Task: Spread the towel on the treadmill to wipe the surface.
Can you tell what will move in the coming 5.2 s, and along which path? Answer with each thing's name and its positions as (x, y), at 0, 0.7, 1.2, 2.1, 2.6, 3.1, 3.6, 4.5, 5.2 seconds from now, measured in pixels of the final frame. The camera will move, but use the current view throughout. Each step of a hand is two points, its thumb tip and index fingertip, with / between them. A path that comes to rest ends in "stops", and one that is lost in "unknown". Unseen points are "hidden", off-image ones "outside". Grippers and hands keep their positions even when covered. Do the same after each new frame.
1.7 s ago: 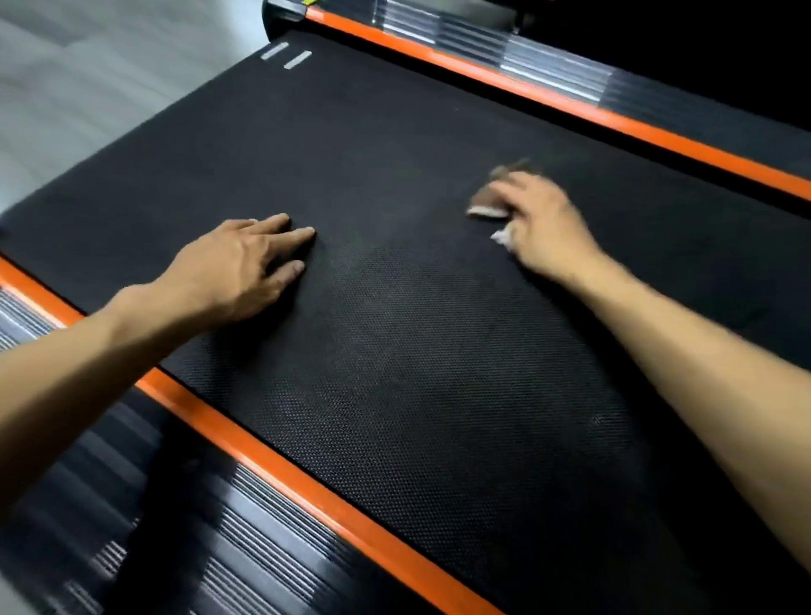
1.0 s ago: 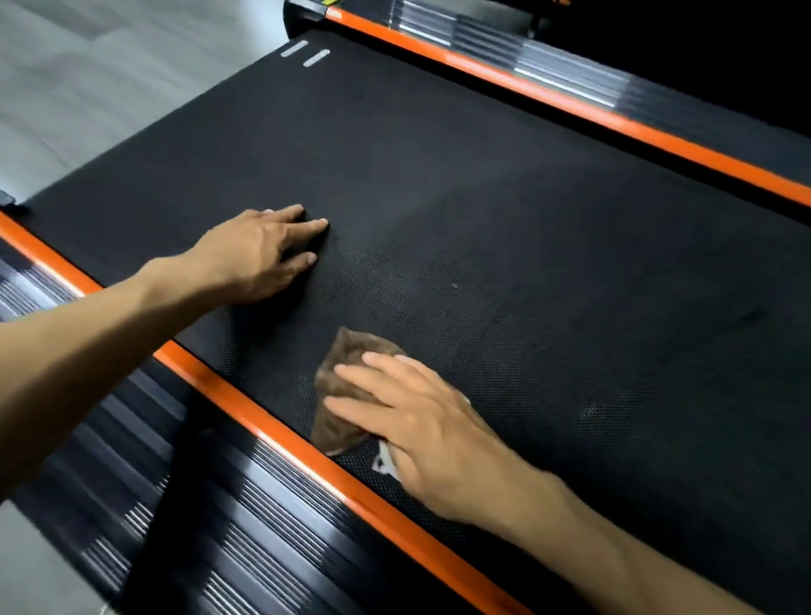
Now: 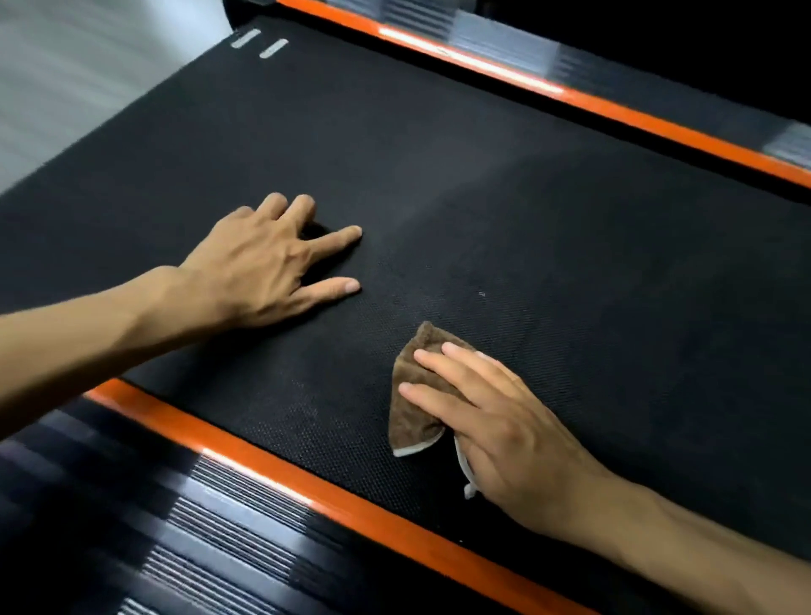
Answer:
brown towel with white trim: (431, 383) (408, 209) (406, 209) (503, 157) (396, 212) (564, 135) (505, 130) (471, 136) (265, 304)
left hand: (354, 275)/(353, 220) (349, 262)/(356, 224) (340, 258)/(356, 223) (335, 285)/(368, 222) (338, 282)/(371, 219) (358, 254)/(394, 185) (355, 260)/(401, 183) (359, 252)/(393, 180) (269, 196)/(291, 165)
right hand: (471, 415)/(410, 376) (414, 233)/(405, 195) (413, 240)/(403, 197) (509, 174)/(498, 144) (426, 238)/(396, 214) (553, 158)/(545, 146) (518, 160)/(509, 136) (476, 158)/(465, 137) (318, 329)/(277, 290)

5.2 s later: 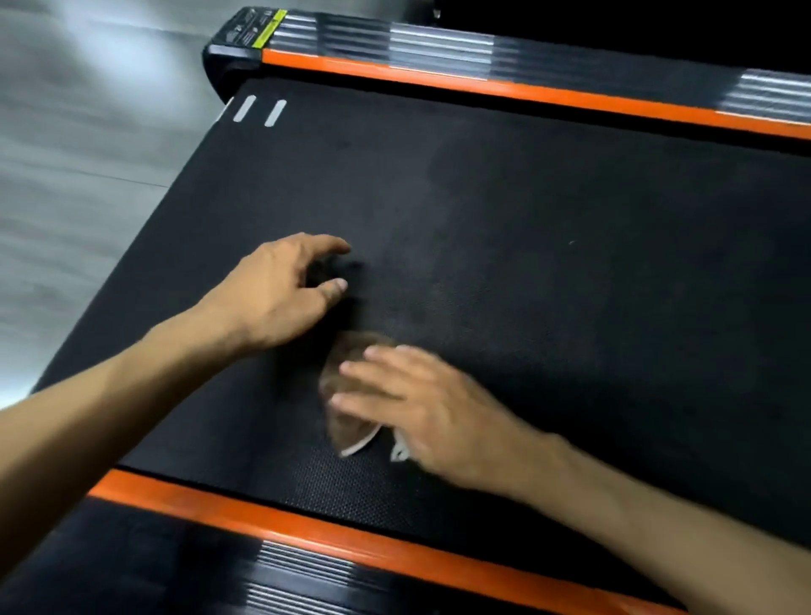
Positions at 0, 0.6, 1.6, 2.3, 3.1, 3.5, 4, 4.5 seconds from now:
brown towel with white trim: (359, 389) (291, 436) (345, 259) (311, 346) (337, 224) (329, 184) (469, 127) (243, 215)
left hand: (339, 285)/(348, 247) (300, 290)/(312, 241) (253, 289)/(270, 248) (278, 287)/(290, 249) (207, 329)/(227, 280) (253, 310)/(265, 260) (303, 319)/(296, 245) (303, 317)/(300, 249)
right hand: (415, 403)/(364, 372) (343, 482)/(281, 455) (393, 281)/(351, 250) (351, 366)/(306, 344) (361, 248)/(335, 223) (334, 218)/(318, 186) (473, 146)/(464, 126) (271, 240)/(234, 223)

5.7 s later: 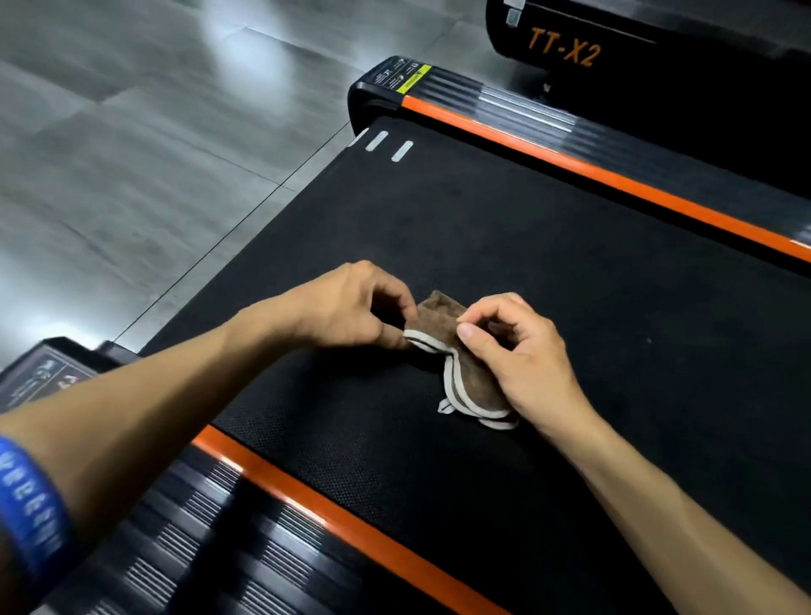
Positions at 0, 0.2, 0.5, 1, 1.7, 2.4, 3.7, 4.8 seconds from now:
brown towel with white trim: (459, 355) (480, 363) (476, 367) (452, 349) (456, 349) (453, 351) (471, 311) (447, 293)
left hand: (410, 345)/(418, 329) (447, 328)/(450, 310) (437, 334)/(434, 330) (447, 281)/(456, 275) (421, 332)/(440, 302) (437, 306)/(428, 288) (445, 247)/(448, 250) (325, 269)/(341, 269)
right hand: (460, 331)/(461, 331) (479, 322)/(478, 327) (489, 314)/(491, 321) (500, 268)/(503, 271) (495, 318)/(534, 257) (501, 334)/(516, 308) (534, 290)/(529, 286) (433, 269)/(432, 236)

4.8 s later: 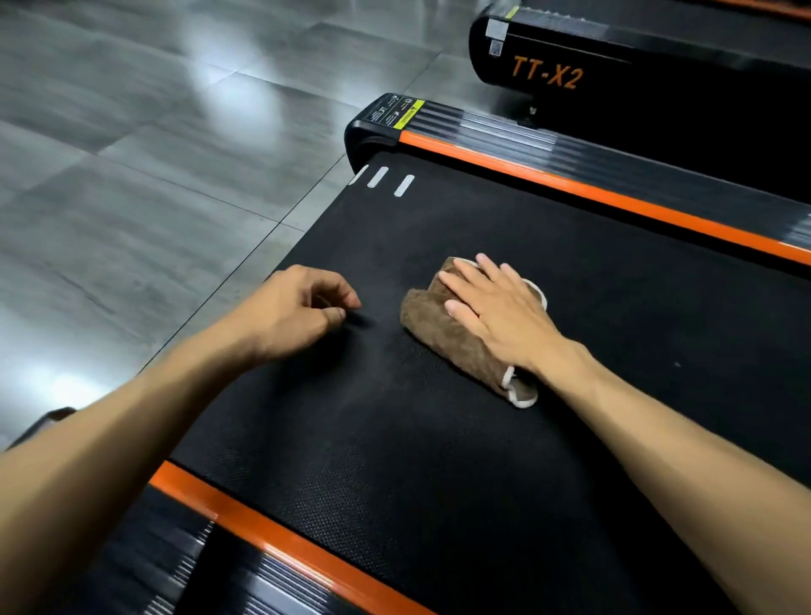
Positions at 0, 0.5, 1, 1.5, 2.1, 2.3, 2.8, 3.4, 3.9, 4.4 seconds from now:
brown towel with white trim: (464, 328) (370, 468) (407, 299) (329, 356) (317, 424) (386, 401) (413, 337) (389, 399) (434, 383) (430, 380)
left hand: (340, 315)/(357, 314) (322, 307)/(341, 306) (267, 301)/(285, 301) (264, 310)/(283, 309) (309, 309)/(318, 268) (343, 320)/(349, 283) (333, 364)/(345, 331) (358, 329)/(378, 301) (352, 333)/(379, 291) (350, 330)/(376, 290)
right hand: (448, 305)/(443, 271) (379, 502)/(333, 454) (382, 304)/(379, 279) (344, 370)/(312, 334) (339, 462)/(291, 435) (414, 399)/(371, 377) (413, 342)/(388, 313) (397, 412)/(368, 369) (438, 388)/(415, 343) (435, 387)/(415, 340)

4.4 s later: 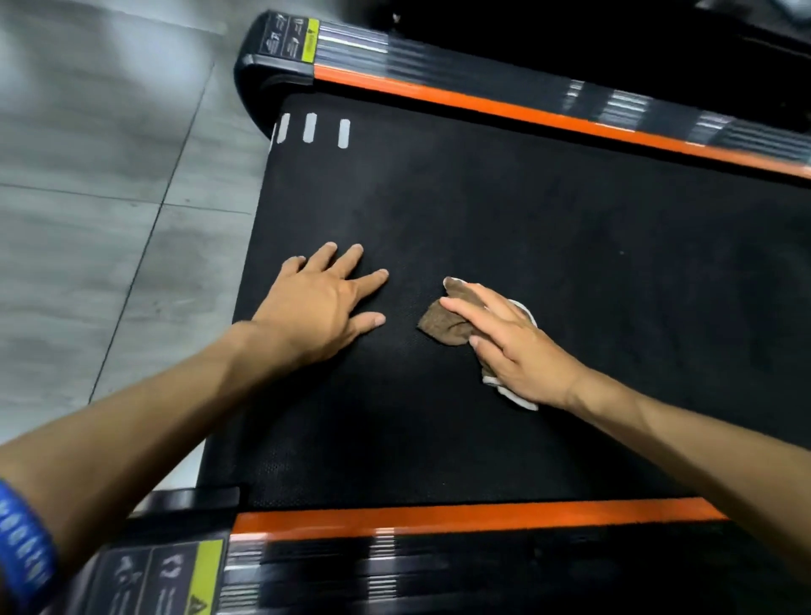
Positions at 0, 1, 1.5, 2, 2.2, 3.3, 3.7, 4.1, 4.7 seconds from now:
brown towel with white trim: (471, 330) (420, 169) (385, 172) (389, 253) (424, 334) (388, 262) (352, 180) (297, 226) (291, 164)
left hand: (385, 309)/(386, 260) (362, 323)/(336, 247) (364, 322)/(340, 248) (363, 323)/(338, 248) (363, 326)/(336, 250) (277, 288)/(292, 237) (264, 283)/(269, 243) (300, 283)/(273, 235) (314, 291)/(273, 235)
right hand: (476, 335)/(445, 298) (415, 164)/(402, 138) (404, 170)/(374, 147) (395, 260)/(357, 234) (437, 345)/(396, 332) (376, 288)/(341, 260) (371, 178)/(339, 156) (316, 224)/(265, 209) (306, 171)/(258, 155)

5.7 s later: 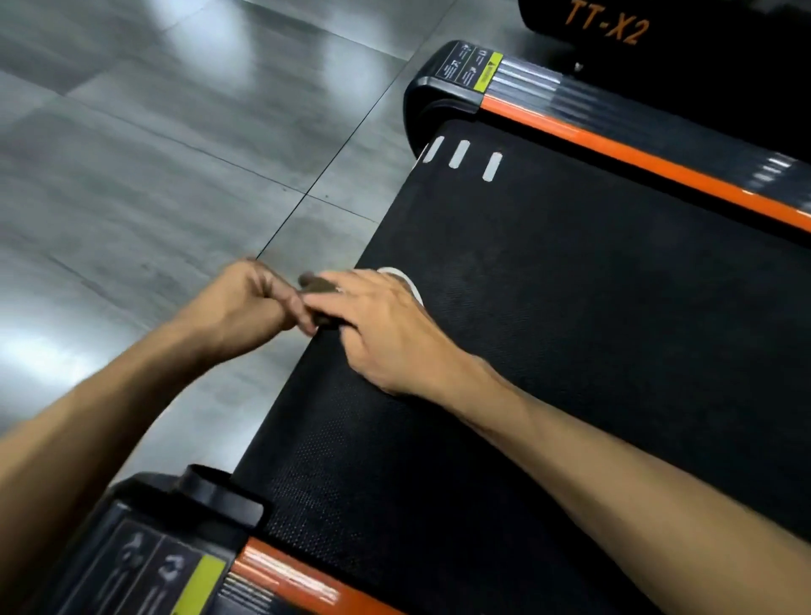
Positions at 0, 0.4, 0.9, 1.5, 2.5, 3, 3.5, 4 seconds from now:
brown towel with white trim: (352, 302) (399, 203) (334, 332) (390, 376) (574, 538) (464, 362) (540, 360) (494, 509)
left hand: (299, 310)/(320, 312) (265, 288)/(275, 276) (294, 285)/(299, 284) (354, 301)/(361, 279) (407, 363)/(399, 281) (387, 360)/(385, 285) (422, 422)/(428, 320) (411, 482)/(443, 355)
right hand: (358, 321)/(313, 299) (388, 221)/(360, 209) (330, 340)/(294, 327) (411, 389)/(355, 364) (570, 560)/(524, 533) (474, 363)/(444, 327) (534, 375)/(509, 323) (482, 536)/(448, 465)

